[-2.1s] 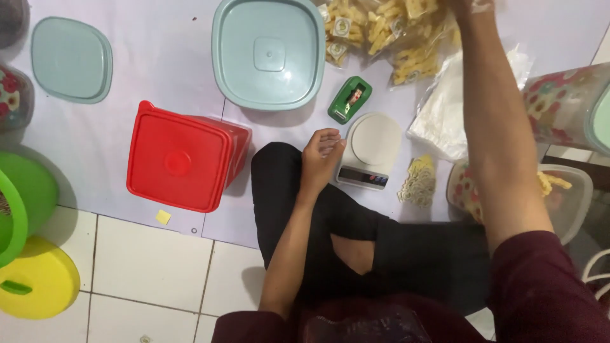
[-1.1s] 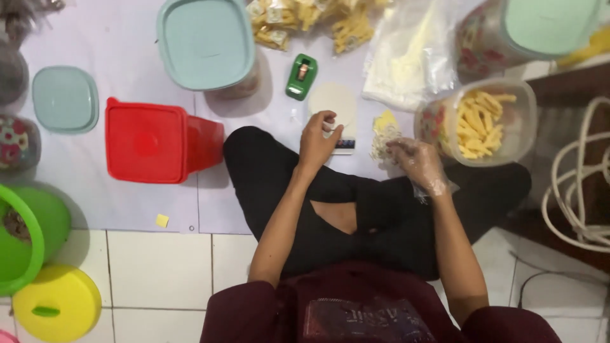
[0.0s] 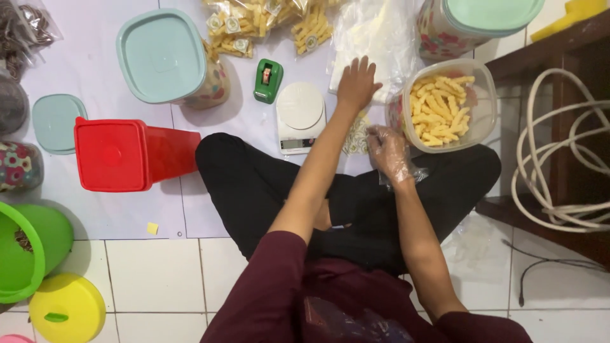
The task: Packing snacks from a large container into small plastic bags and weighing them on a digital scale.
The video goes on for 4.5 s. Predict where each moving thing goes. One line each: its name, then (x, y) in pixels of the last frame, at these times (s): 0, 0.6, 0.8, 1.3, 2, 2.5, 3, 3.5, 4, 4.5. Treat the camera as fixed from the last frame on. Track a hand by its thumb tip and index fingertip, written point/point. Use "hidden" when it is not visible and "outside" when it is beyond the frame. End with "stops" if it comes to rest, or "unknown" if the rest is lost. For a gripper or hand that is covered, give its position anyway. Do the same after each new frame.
small clear plastic bag: hidden (374, 43) (374, 42) (361, 81) (324, 121) (335, 132) (344, 128) (336, 131) (343, 116) (331, 143)
left hand: (379, 86)/(371, 64) (375, 66)/(378, 61) (368, 48)/(370, 42) (321, 59)/(324, 71) (303, 118)/(285, 116) (332, 157)/(326, 141) (321, 149)/(322, 146) (309, 154)/(304, 160) (319, 166)/(310, 146) (304, 121)/(318, 108)
right hand: (372, 141)/(370, 131) (368, 141)/(366, 134) (368, 140)/(366, 135) (369, 128)/(365, 122) (342, 139)/(347, 140) (332, 156)/(339, 155) (326, 161)/(342, 159) (350, 142)/(348, 132) (363, 121)/(361, 125) (325, 132)/(328, 138)

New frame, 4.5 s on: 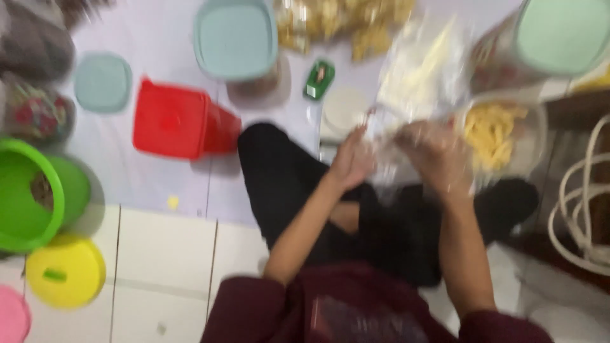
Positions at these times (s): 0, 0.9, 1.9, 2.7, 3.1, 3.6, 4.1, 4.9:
small clear plastic bag: (386, 148) (363, 150) (368, 157) (366, 132) (359, 135) (364, 140) stops
left hand: (356, 125)/(367, 116) (311, 126)/(351, 105) (336, 122)/(352, 140) (329, 129)/(361, 117) (339, 129)/(355, 125) stops
right hand: (396, 134)/(400, 139) (388, 132)/(393, 127) (382, 144)/(387, 143) (398, 136)/(400, 137) (385, 156)/(392, 142) (478, 157)/(484, 140) (471, 157)/(482, 144) (475, 148)/(492, 150)

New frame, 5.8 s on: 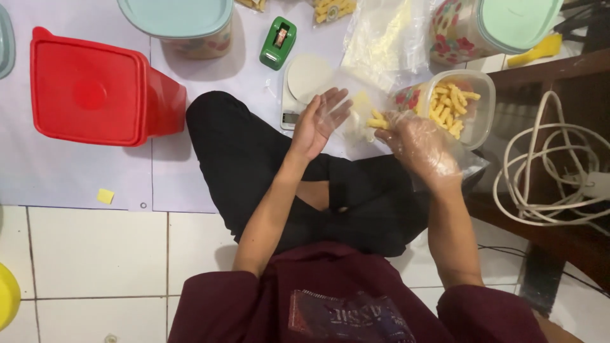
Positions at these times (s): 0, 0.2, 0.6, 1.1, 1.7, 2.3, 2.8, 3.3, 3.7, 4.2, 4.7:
small clear plastic bag: (345, 105) (343, 103) (352, 106) (352, 110) (356, 114) (356, 108) (360, 116) (376, 137) (377, 136) (367, 124) (350, 109)
handful of yellow snack sticks: (377, 120) (383, 119) (370, 119) (354, 101) (337, 109) (341, 96) (335, 96) (346, 132) (346, 131) (332, 125) (314, 112)
left hand: (315, 95)/(333, 87) (321, 98)/(337, 87) (344, 114)/(342, 85) (349, 125)/(338, 89) (324, 105)/(333, 85) (335, 112)/(340, 99) (331, 113)/(342, 100) (325, 107)/(351, 107) (339, 101)/(360, 104) (317, 95)/(335, 91) (294, 81)/(311, 76)
right hand: (376, 132)/(391, 127) (380, 133)/(400, 131) (365, 133)/(373, 127) (355, 139)/(369, 99) (377, 153)/(374, 94) (365, 141)/(365, 95) (364, 152)/(355, 98) (390, 151)/(371, 120) (389, 146)/(364, 125) (488, 124)/(476, 106) (427, 133)/(437, 117)

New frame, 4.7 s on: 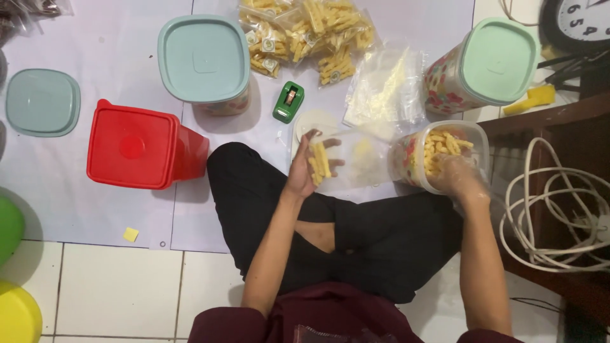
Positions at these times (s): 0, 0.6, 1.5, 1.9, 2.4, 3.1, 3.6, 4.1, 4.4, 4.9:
small clear plastic bag: (351, 159) (332, 150) (333, 157) (338, 159) (341, 164) (330, 163) (333, 155) (338, 160) (345, 163) (345, 167)
handful of yellow snack sticks: (319, 162) (303, 155) (303, 160) (307, 162) (314, 165) (306, 168) (303, 163) (310, 165) (314, 168) (318, 170)
curved yellow snack sticks: hidden hidden (465, 149) (415, 155) (342, 152) (322, 146) (311, 139) (320, 141) (324, 145) (335, 153)
few yellow snack sticks: hidden hidden hidden hidden hidden hidden hidden (463, 157) (388, 161) (340, 174)
left hand: (301, 136)/(316, 132) (284, 129)/(301, 125) (286, 137)/(301, 131) (291, 137)/(308, 133) (297, 138)/(316, 128) (293, 141)/(314, 131) (293, 140)/(312, 131) (297, 141)/(317, 132) (303, 142)/(323, 132) (323, 170)/(330, 133)
right hand: (429, 180)/(438, 165) (431, 176)/(438, 162) (475, 154)/(477, 144) (423, 161)/(429, 141) (365, 171)/(360, 149) (444, 189)/(440, 161) (437, 179)/(434, 164) (456, 163)/(460, 148) (392, 168)/(388, 154) (388, 177)/(352, 136)

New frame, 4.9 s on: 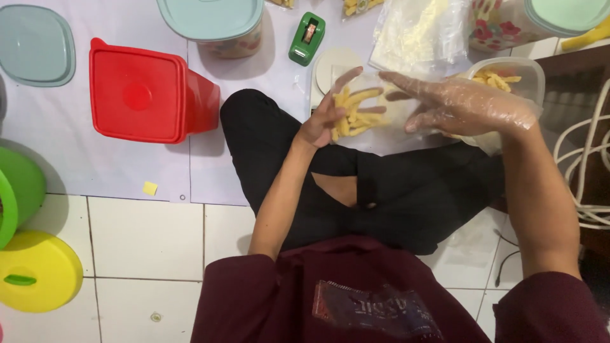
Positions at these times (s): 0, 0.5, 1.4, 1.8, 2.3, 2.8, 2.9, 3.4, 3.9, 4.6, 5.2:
small clear plastic bag: (374, 112) (378, 109) (373, 95) (379, 85) (375, 83) (374, 84) (370, 85) (372, 99) (378, 102) (362, 85) (365, 69)
few yellow snack sticks: (368, 120) (371, 126) (363, 120) (364, 115) (361, 116) (362, 116) (361, 115) (362, 124) (363, 125) (356, 111) hidden
yellow snack stick: hidden hidden hidden hidden hidden (486, 107) (480, 109) (494, 109) (415, 82) (334, 70) hidden
left hand: (348, 116)/(358, 71) (356, 114)/(363, 76) (342, 112)/(347, 67) (341, 107)/(344, 65) (338, 103)/(338, 65) (338, 107)/(341, 66) (338, 109)/(342, 65) (336, 117)/(347, 69) (338, 120)/(356, 71) (331, 103)/(332, 65) (332, 87)/(327, 65)
right hand: (427, 123)/(387, 73) (402, 122)/(389, 86) (501, 101)/(498, 89) (470, 108)/(473, 89) (459, 122)/(467, 104) (490, 125)/(495, 115) (490, 127)/(495, 113) (495, 121)/(502, 104) (429, 93)/(439, 79) (452, 94)/(473, 62) (398, 74)/(395, 58)

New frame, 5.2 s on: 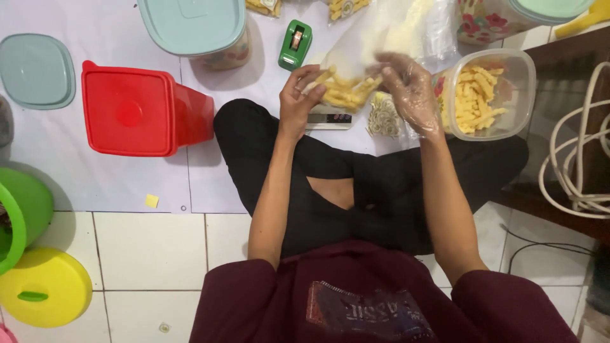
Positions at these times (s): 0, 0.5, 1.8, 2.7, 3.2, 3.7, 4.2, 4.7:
small clear plastic bag: (351, 69) (338, 69) (333, 69) (333, 80) (336, 81) (343, 78) (356, 88) (375, 100)
yellow snack stick: hidden hidden hidden hidden hidden hidden (474, 84) (356, 100)
left hand: (321, 89)/(315, 68) (309, 81)/(310, 81) (306, 79)/(306, 77) (298, 78)/(320, 71) (303, 76)/(324, 72) (310, 80)/(333, 72) (319, 80)/(335, 70) (325, 78)/(351, 77)
right hand: (382, 71)/(379, 56) (366, 55)/(366, 47) (359, 73)/(364, 72) (444, 105)/(441, 99) (458, 130)/(457, 114) (484, 120)/(489, 116) (477, 102)/(481, 79) (414, 102)/(370, 85)

